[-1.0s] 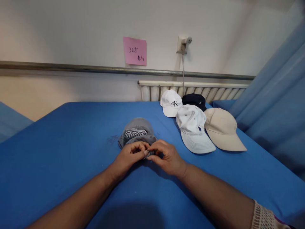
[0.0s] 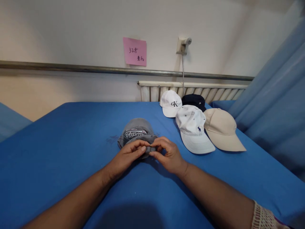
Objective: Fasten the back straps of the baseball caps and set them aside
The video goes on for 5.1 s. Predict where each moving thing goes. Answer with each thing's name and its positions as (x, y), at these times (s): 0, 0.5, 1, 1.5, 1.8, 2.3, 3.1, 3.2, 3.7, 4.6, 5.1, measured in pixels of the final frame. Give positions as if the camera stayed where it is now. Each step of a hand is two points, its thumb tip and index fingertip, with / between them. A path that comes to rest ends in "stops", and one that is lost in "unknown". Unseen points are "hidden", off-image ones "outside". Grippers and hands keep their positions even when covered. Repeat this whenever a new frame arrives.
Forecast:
left hand: (148, 148)/(150, 147) (150, 152)/(150, 145) (152, 155)/(150, 152) (152, 155)/(149, 152) (153, 156)/(150, 152) (153, 156)/(152, 151) (151, 153)/(148, 148) (152, 154)/(149, 149) (150, 153)/(148, 150) stops
right hand: (150, 154)/(150, 148) (152, 150)/(153, 147) (153, 151)/(154, 150) (155, 150)/(156, 149) (155, 148)/(156, 147) (157, 146)/(158, 145) (158, 147)/(155, 140) (155, 153)/(151, 145) (151, 157)/(152, 157) (150, 159)/(148, 153) (148, 156)/(150, 152)

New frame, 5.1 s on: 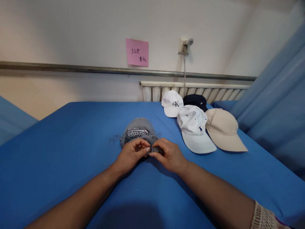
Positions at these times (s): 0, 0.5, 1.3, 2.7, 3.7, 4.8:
gray baseball cap with white lettering: (139, 135) (140, 139) (143, 140) (140, 150) (144, 169) (136, 151)
left hand: (151, 149)/(149, 148) (149, 154)/(146, 156) (135, 148)/(137, 147) (134, 156)/(139, 157) (137, 149)/(145, 149) (113, 153)/(107, 165)
right hand: (150, 155)/(151, 151) (158, 151)/(159, 154) (162, 142)/(163, 146) (154, 157)/(150, 156) (167, 134)/(163, 129) (160, 143)/(161, 138)

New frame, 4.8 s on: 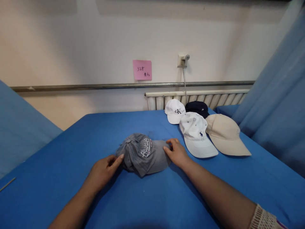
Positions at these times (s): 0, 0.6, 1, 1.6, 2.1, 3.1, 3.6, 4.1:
gray baseball cap with white lettering: (143, 155) (139, 148) (139, 148) (167, 124) (164, 126) (163, 132) (166, 126) (167, 125)
left hand: (124, 156)/(119, 166) (121, 140)/(120, 141) (121, 141)/(120, 143) (124, 143)/(123, 141) (134, 147)/(135, 148) (161, 119)/(160, 116) (167, 111)/(166, 108) (167, 108)/(168, 107)
right hand: (164, 147)/(165, 143) (161, 150)/(165, 147) (157, 150)/(161, 151) (172, 134)/(178, 137) (171, 133)/(177, 136) (172, 140)/(176, 140) (172, 139)/(175, 139) (169, 138)/(163, 143)

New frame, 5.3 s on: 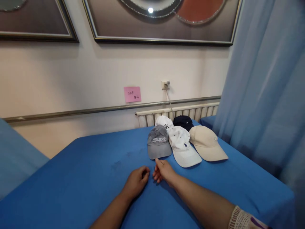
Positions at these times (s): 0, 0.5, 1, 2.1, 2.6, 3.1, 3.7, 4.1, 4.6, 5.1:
gray baseball cap with white lettering: (159, 142) (159, 142) (159, 142) (159, 142) (159, 142) (159, 142) (154, 139) (145, 152) (146, 160) (145, 160)
left hand: (148, 173)/(150, 176) (149, 177)/(152, 176) (131, 150)/(112, 131) (128, 137)/(112, 123) (130, 139)/(115, 125) (135, 158)/(128, 144) (137, 170)/(137, 163) (131, 159)/(131, 158) (134, 162)/(124, 148) (132, 161)/(129, 154)
right hand: (156, 159)/(154, 169) (154, 169)/(157, 175) (171, 143)/(181, 124) (167, 130)/(172, 115) (167, 132)/(172, 117) (166, 144)/(165, 134) (165, 149)/(163, 143) (164, 150)/(162, 151) (164, 159)/(165, 148) (158, 162)/(154, 156)

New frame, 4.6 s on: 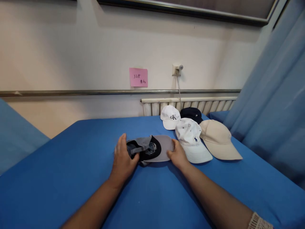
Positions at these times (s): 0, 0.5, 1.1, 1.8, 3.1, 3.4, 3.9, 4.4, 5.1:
gray baseball cap with white lettering: (150, 149) (149, 149) (152, 148) (156, 149) stops
left hand: (137, 151)/(127, 135) (135, 149)/(131, 142) (150, 160)/(152, 151) (151, 163)/(153, 153) (149, 161)/(151, 150) (147, 156)/(145, 151) (151, 163)/(151, 154) (149, 160)/(146, 152) (150, 160)/(150, 155)
right hand: (168, 150)/(171, 139) (164, 154)/(159, 146) (156, 163)/(148, 149) (155, 162)/(150, 158) (154, 163)/(151, 158) (155, 161)/(151, 155) (157, 162)/(151, 157) (157, 161)/(152, 155) (155, 160)/(152, 156)

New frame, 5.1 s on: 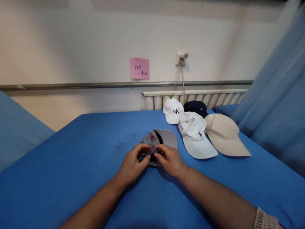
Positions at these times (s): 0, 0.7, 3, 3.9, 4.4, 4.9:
gray baseball cap with white lettering: (157, 144) (153, 144) (144, 144) (89, 144) (87, 144) (85, 145)
left hand: (151, 155)/(151, 149) (141, 148)/(142, 152) (145, 168)/(153, 159) (68, 144)/(64, 150) unknown
right hand: (156, 154)/(153, 150) (163, 149)/(159, 144) (153, 165)/(143, 156) (153, 174)/(145, 165) (164, 150)/(160, 143) (198, 133)/(197, 127)

